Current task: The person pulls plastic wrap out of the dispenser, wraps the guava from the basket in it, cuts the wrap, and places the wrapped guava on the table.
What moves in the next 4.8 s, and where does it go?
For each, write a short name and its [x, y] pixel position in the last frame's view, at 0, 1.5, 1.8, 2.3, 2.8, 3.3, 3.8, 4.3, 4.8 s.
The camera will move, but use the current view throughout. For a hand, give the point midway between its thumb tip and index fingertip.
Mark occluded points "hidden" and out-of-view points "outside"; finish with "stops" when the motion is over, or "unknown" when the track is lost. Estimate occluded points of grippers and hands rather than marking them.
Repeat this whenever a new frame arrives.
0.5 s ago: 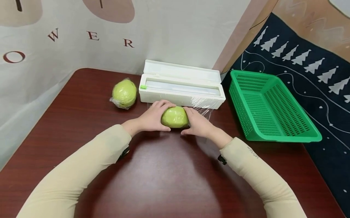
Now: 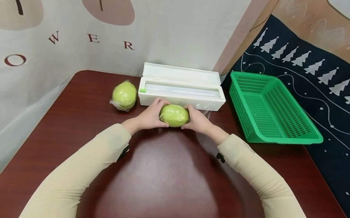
left hand: [165, 115] [162, 107] [161, 107] [161, 106] [161, 106] [161, 106] [162, 107] [153, 111] [149, 111]
right hand: [178, 118] [179, 112] [179, 112] [180, 112] [180, 111] [180, 110] [174, 110] stops

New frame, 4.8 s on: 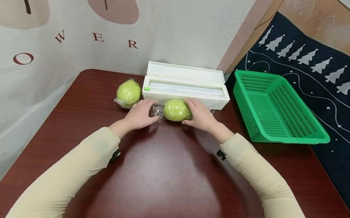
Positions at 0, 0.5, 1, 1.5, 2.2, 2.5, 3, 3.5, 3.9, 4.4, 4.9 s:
small green slide cutter: [147, 88] [147, 88] [147, 88] [147, 88] [146, 89] [146, 90] [147, 90] [149, 90] [148, 89] [150, 90] [154, 91]
left hand: [153, 110] [148, 88] [145, 89] [144, 91] [144, 91] [144, 91] [144, 92] [144, 93] stops
right hand: [178, 111] [176, 107] [164, 93] [147, 88] [142, 89] [142, 90] [144, 91] [146, 92] [147, 92] [148, 92] [152, 93]

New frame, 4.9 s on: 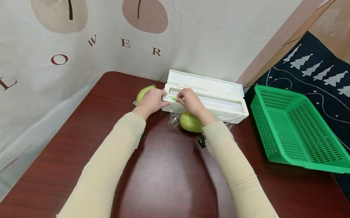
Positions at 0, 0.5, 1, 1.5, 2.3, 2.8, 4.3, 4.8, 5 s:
small green slide cutter: [174, 99] [187, 101] [206, 104] [211, 104] [224, 107] [229, 108] [232, 109] [240, 111] [241, 112]
right hand: [172, 100] [184, 102] [203, 105] [208, 106] [222, 108] [226, 109] [230, 110] [237, 111] [239, 111]

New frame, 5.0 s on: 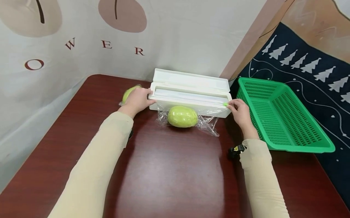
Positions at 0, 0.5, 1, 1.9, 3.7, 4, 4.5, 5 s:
left hand: [149, 97] [149, 98] [149, 98] [150, 99] [174, 112] [174, 115] [175, 117] [177, 117]

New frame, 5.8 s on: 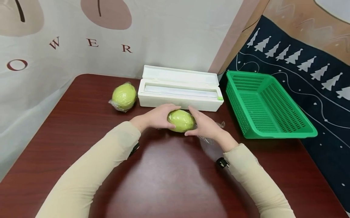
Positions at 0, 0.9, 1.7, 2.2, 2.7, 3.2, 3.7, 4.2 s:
green guava: [181, 121] [178, 120] [177, 117] [177, 118] [176, 119] stops
clear plastic wrap sheet: [183, 121] [182, 122] [181, 120] [180, 120] [179, 120] [179, 119] [178, 118] [175, 120]
left hand: [173, 117] [162, 116] [162, 117] [161, 117] [167, 119] [167, 120] [167, 119] [165, 114]
right hand: [182, 120] [178, 121] [175, 121] [176, 119] [177, 118] [179, 116] stops

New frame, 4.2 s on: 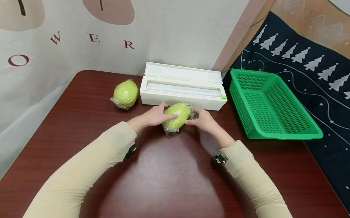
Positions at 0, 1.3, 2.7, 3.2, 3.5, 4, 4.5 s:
right hand: [182, 115] [182, 109] [174, 114] [171, 114] [169, 111] [169, 114] [178, 110]

